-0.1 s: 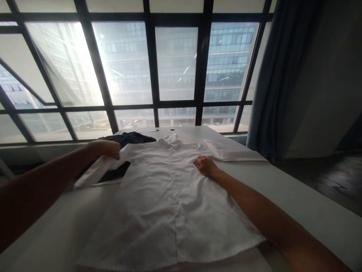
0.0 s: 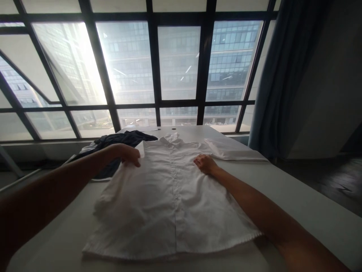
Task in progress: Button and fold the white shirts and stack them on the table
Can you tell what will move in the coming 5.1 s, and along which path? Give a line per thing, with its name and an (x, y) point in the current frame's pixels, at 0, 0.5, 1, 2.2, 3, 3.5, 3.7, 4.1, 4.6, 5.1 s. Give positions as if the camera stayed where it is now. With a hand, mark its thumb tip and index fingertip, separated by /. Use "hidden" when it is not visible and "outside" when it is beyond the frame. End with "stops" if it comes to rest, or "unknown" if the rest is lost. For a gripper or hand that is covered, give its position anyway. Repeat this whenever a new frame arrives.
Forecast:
white long-sleeved button shirt: (175, 183) (175, 185) (178, 186) (177, 181) (179, 180) (178, 174) (177, 174) (175, 177) (175, 177) (177, 181)
left hand: (139, 163)/(139, 159) (168, 172)/(173, 170) (177, 178)/(184, 176) unknown
right hand: (194, 161)/(196, 162) (195, 161)/(196, 162) (183, 173)/(177, 169) (188, 188)/(187, 179) (196, 194)/(199, 185) (194, 190)/(197, 184) (191, 186)/(195, 182) (173, 169)/(173, 160) (172, 171)/(171, 162) (178, 187)/(175, 173)

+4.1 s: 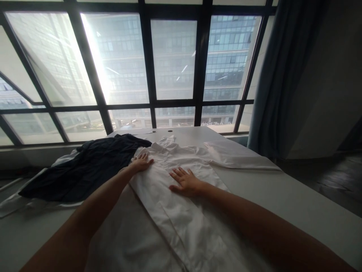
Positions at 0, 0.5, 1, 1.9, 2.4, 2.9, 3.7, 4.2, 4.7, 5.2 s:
white long-sleeved button shirt: (171, 196) (171, 198) (173, 208) (177, 199) (176, 194) (176, 203) (175, 200) (161, 206) stops
left hand: (153, 159)/(148, 154) (158, 165)/(156, 160) (145, 167)/(140, 161) (165, 179)/(160, 168) (165, 180)/(162, 169) unknown
right hand: (168, 187)/(169, 172) (167, 190)/(166, 175) (175, 220)/(170, 193) (231, 151)/(234, 153) (260, 159)/(264, 159) (185, 166)/(185, 163) (193, 177)/(185, 174) (183, 192)/(175, 189) (190, 184)/(182, 183) (183, 205)/(175, 199)

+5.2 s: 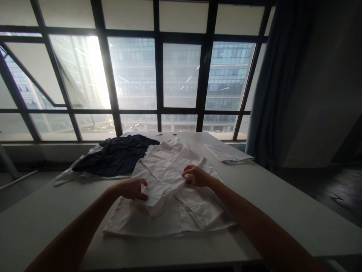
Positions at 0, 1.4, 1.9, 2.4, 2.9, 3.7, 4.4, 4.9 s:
white long-sleeved button shirt: (172, 180) (174, 182) (179, 180) (182, 182) (183, 181) (176, 181) (172, 179) (174, 178)
left hand: (147, 197)/(148, 187) (163, 169)/(161, 171) (188, 143)/(185, 143) (189, 144)/(188, 143) (194, 151)/(195, 151) (158, 156)/(158, 153) (160, 154)/(159, 154) (163, 150)/(160, 147)
right hand: (187, 182)/(182, 177) (195, 157)/(195, 157) (201, 158)/(203, 159) (205, 157)/(205, 158) (197, 160)/(195, 156) (192, 152)/(193, 152) (183, 149)/(186, 145) (183, 152)/(187, 149)

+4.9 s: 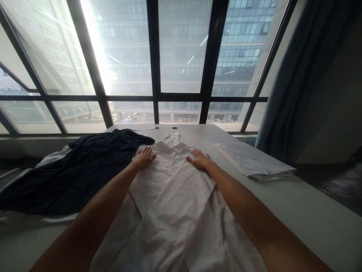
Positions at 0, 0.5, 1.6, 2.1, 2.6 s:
left hand: (156, 154)/(153, 149) (165, 147)/(164, 146) (164, 141)/(162, 136) (170, 151)/(167, 145) (153, 171)/(148, 162)
right hand: (187, 157)/(192, 151) (179, 151)/(179, 148) (183, 142)/(183, 140) (176, 151)/(178, 145) (194, 167)/(198, 160)

